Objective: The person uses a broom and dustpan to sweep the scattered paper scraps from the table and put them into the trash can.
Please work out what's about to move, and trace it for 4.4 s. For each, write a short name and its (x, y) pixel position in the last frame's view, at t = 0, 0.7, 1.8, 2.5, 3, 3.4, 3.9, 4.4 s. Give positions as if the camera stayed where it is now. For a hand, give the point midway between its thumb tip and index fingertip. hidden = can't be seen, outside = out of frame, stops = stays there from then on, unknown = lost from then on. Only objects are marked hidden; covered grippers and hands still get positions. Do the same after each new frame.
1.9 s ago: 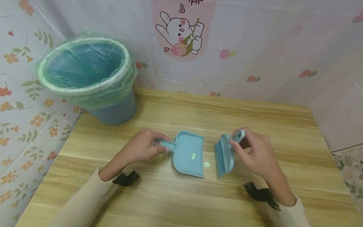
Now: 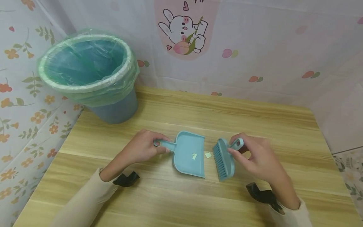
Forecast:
light blue hand brush: (226, 157) (224, 158) (216, 162) (228, 159) (225, 162) (225, 162) (224, 163) (228, 157)
small clump of pale green paper scraps: (195, 156) (195, 156) (195, 156) (186, 150) stops
right hand: (231, 147) (229, 148) (224, 150) (237, 147) (232, 149) (233, 149) (232, 148) (237, 141)

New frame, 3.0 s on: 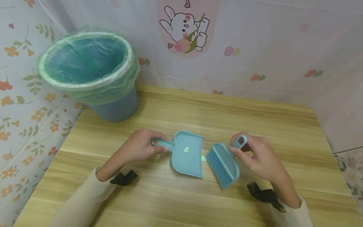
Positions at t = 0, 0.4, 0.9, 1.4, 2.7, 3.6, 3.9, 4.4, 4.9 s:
light blue hand brush: (226, 161) (226, 161) (226, 162) (229, 156) (229, 156) (217, 155) (218, 158) (219, 153) (223, 162)
square pale green paper scrap: (204, 158) (204, 158) (204, 158) (204, 158) (203, 151) (194, 147) (192, 149) (194, 144) (197, 153)
right hand: (233, 148) (234, 148) (233, 147) (239, 140) (242, 138) (229, 143) (229, 145) (230, 143) (230, 154)

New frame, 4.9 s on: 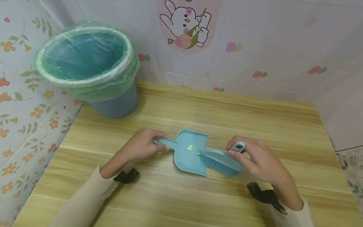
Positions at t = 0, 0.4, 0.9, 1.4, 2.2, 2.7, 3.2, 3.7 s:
light blue dustpan: (189, 151) (189, 151) (190, 151) (190, 151) (191, 151) (191, 152) (185, 136) (165, 105)
light blue hand brush: (223, 160) (229, 157) (228, 153) (227, 152) (217, 153) (216, 150) (222, 138) (218, 103)
small clump of pale green paper scraps: (190, 148) (190, 148) (190, 148) (190, 148) (190, 148) (190, 148) (184, 135) (163, 109)
left hand: (170, 145) (170, 145) (171, 145) (171, 145) (172, 146) (172, 146) (162, 133) (134, 104)
right hand: (231, 153) (236, 146) (235, 143) (232, 143) (225, 148) (225, 150) (238, 140) (245, 94)

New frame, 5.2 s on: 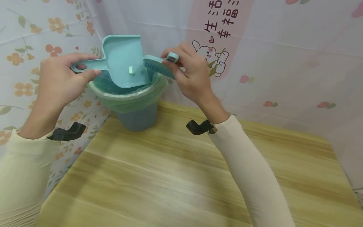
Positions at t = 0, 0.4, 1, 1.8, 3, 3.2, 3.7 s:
light blue dustpan: (123, 62) (124, 64) (110, 51) (123, 62) (118, 62) (112, 60) (134, 62)
light blue hand brush: (159, 64) (157, 68) (156, 70) (157, 70) (176, 74) (183, 75) (209, 79)
left hand: (97, 65) (98, 65) (80, 54) (99, 63) (93, 63) (87, 63) (104, 67)
right hand: (164, 58) (164, 65) (162, 67) (164, 67) (185, 64) (197, 61) (228, 64)

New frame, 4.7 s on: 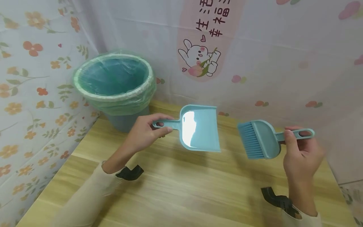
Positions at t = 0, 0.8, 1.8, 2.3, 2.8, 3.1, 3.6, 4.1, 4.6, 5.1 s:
light blue dustpan: (198, 128) (201, 150) (202, 159) (202, 160) (204, 161) (206, 162) (207, 161) (209, 162) (205, 165) (206, 165)
light blue hand brush: (265, 139) (259, 154) (255, 156) (251, 157) (250, 158) (249, 158) (238, 160) (221, 162) (201, 157) (201, 157)
left hand: (174, 126) (182, 145) (186, 152) (185, 155) (182, 155) (182, 155) (182, 155) (185, 157) stops
right hand: (290, 129) (280, 143) (274, 143) (269, 144) (265, 144) (263, 145) (244, 151) (218, 160) (200, 158) (200, 159)

